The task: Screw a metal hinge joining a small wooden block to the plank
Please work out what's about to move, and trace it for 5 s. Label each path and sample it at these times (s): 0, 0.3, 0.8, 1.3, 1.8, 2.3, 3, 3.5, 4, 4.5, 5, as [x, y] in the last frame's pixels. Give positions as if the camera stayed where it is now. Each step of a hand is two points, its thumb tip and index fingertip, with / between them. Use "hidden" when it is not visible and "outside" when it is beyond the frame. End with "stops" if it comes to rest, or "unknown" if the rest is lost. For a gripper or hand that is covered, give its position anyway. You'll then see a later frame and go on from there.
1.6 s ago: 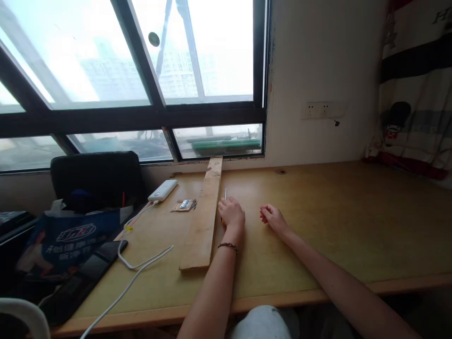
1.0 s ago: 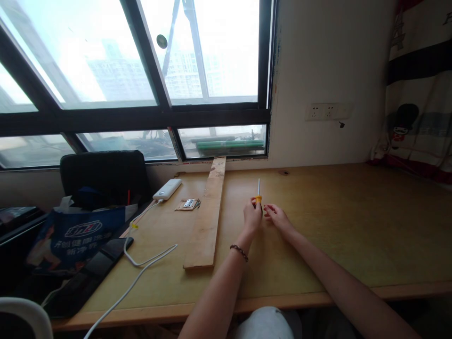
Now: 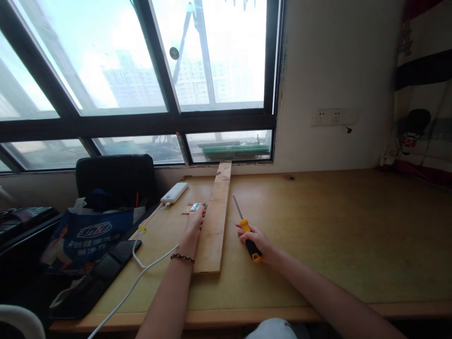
yellow and black screwdriver: [245, 228] [230, 228] [262, 234] [319, 237] [309, 228] [307, 224] [310, 205] [314, 211] stops
long wooden plank: [215, 218] [216, 217] [244, 223] [289, 223] [286, 218] [286, 212] stops
small wooden block: [193, 209] [193, 209] [193, 209] [193, 209] [193, 209] [193, 209] [193, 209] [193, 209] [191, 209] [213, 209] [236, 214]
metal hinge: [196, 207] [196, 207] [196, 207] [196, 207] [196, 207] [196, 207] [196, 207] [196, 207] [207, 208] [218, 208] [240, 213]
bunch of dark screws: [204, 206] [204, 206] [204, 206] [204, 206] [204, 206] [204, 206] [204, 206] [204, 206] [204, 206] [223, 210] [246, 215]
left hand: [207, 205]/[208, 211] [211, 207]/[209, 210] [237, 213]/[237, 215] [282, 223]/[276, 218] [280, 217]/[273, 213] [281, 213]/[275, 210] [276, 210]/[275, 210] [234, 203]/[232, 208] [208, 208]/[204, 203] [224, 211]/[222, 209] [248, 220]/[244, 215]
right hand: [243, 237]/[238, 226] [229, 240]/[223, 227] [257, 251]/[253, 234] [313, 252]/[306, 235] [305, 243]/[299, 228] [304, 239]/[299, 225] [307, 206]/[309, 203] [313, 215]/[313, 211] stops

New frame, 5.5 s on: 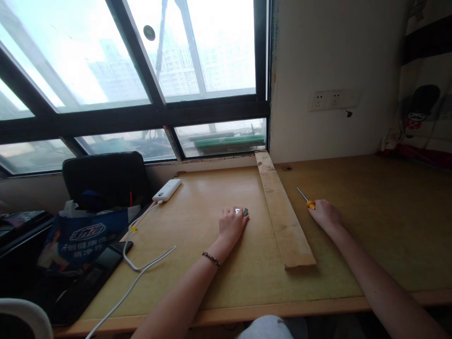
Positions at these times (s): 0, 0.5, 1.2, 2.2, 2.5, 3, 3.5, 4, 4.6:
bunch of dark screws: [245, 212] [247, 212] [253, 211] [280, 213] [279, 214] [270, 210] [270, 211] [270, 211] [280, 217]
left hand: [248, 218]/[243, 211] [248, 216]/[245, 214] [252, 214]/[249, 216] [286, 217]/[284, 218] [283, 218]/[280, 219] [275, 213]/[274, 214] [275, 214]/[275, 215] [274, 213]/[274, 215] [284, 222]/[287, 225]
right hand: [310, 207]/[314, 209] [308, 208]/[314, 208] [308, 207]/[313, 207] [284, 223]/[280, 216] [285, 219]/[283, 216] [304, 211]/[304, 213] [304, 209]/[306, 212] [309, 205]/[311, 208] [283, 219]/[280, 220]

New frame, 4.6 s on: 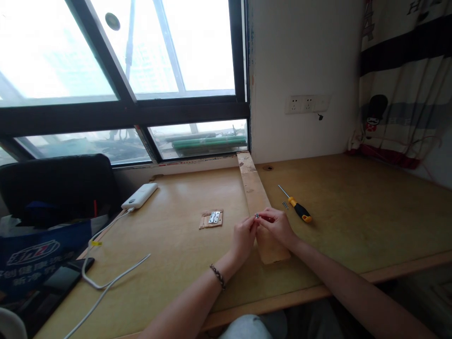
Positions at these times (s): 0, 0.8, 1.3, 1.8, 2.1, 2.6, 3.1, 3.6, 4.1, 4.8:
small wooden block: [211, 219] [211, 219] [211, 219] [211, 219] [211, 219] [214, 218] [232, 212] [215, 203] [214, 189] [214, 189]
metal hinge: [214, 218] [214, 218] [214, 218] [214, 218] [214, 218] [217, 214] [236, 208] [236, 202] [236, 204] [248, 181]
bunch of dark screws: [257, 217] hidden hidden hidden hidden hidden [284, 206] [284, 206] [284, 206] hidden
left hand: [260, 221]/[263, 224] [263, 225]/[266, 223] [261, 223]/[265, 225] [256, 219]/[258, 219] [218, 218]/[216, 204] [216, 223]/[212, 210] [231, 220]/[226, 206] [227, 214]/[220, 195] [232, 203]/[235, 202] [236, 189]/[236, 190]
right hand: [258, 219]/[256, 220] [280, 208]/[284, 210] [282, 205]/[283, 208] [282, 203]/[283, 205] [281, 200]/[282, 204] [279, 202]/[279, 205] [245, 201]/[246, 200] [233, 202]/[233, 199] [235, 200]/[238, 198] [251, 181]/[251, 178]

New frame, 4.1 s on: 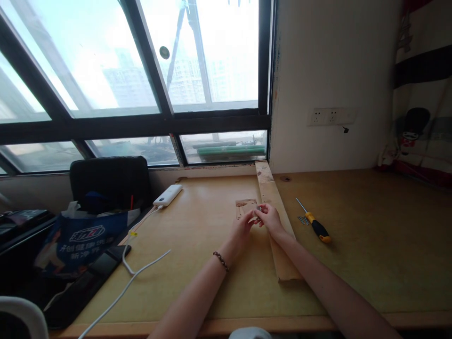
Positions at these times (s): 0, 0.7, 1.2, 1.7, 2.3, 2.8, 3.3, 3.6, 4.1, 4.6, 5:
small wooden block: [246, 208] [246, 208] [246, 208] [248, 188] [247, 187] [246, 188] [246, 189] [248, 193] stops
metal hinge: [257, 213] [268, 191] [267, 190] [263, 192] [261, 193] [260, 194] [265, 190] [264, 195] [263, 196] [260, 198] [260, 196]
left hand: [252, 212]/[255, 211] [255, 198]/[255, 198] [258, 198]/[258, 198] [258, 197]/[260, 196] [255, 196]/[258, 194] [255, 196]/[257, 194] [255, 196]/[255, 196] [256, 200]/[254, 202] [258, 202]/[256, 203] [258, 203]/[257, 202] [261, 201]/[260, 200]
right hand: [255, 209]/[258, 207] [270, 191]/[271, 188] [268, 189]/[267, 187] [265, 192]/[263, 191] [263, 194]/[261, 190] [261, 197]/[259, 193] [265, 191]/[268, 191] [266, 195]/[267, 190] [264, 197]/[264, 193] stops

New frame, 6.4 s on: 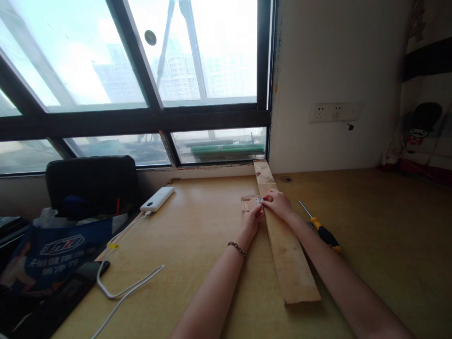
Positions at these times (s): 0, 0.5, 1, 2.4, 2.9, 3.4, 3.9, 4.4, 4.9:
right hand: [262, 202]/[264, 200] [302, 198]/[301, 199] [303, 220]/[302, 221] [263, 195]/[260, 194] [262, 196]/[257, 195] [261, 195]/[258, 192] [306, 212]/[303, 210] [307, 221]/[301, 214] [303, 212]/[300, 209]

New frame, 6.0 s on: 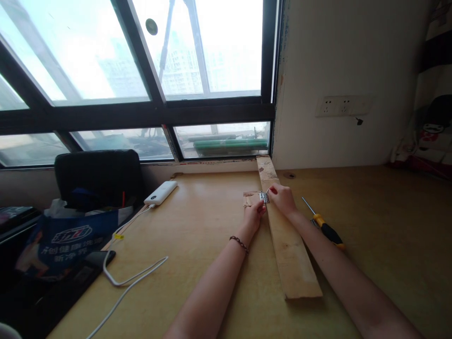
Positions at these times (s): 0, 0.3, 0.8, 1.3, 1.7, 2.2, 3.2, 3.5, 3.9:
yellow and black screwdriver: [320, 221] [320, 221] [320, 221] [320, 218] [319, 219] [320, 220] [322, 212] [309, 222] [280, 208]
left hand: [264, 201]/[262, 201] [264, 202]/[263, 201] [264, 201]/[263, 200] [264, 201]/[263, 201] [264, 201]/[263, 201] [261, 200]/[261, 201] [282, 205]/[280, 195] [308, 231]/[319, 221] [278, 203]/[274, 205]
right hand: [271, 190]/[270, 193] [269, 192]/[268, 195] [271, 190]/[270, 189] [315, 216]/[319, 210] [317, 219]/[322, 214] [316, 219]/[320, 218] [319, 208]/[318, 211] unknown

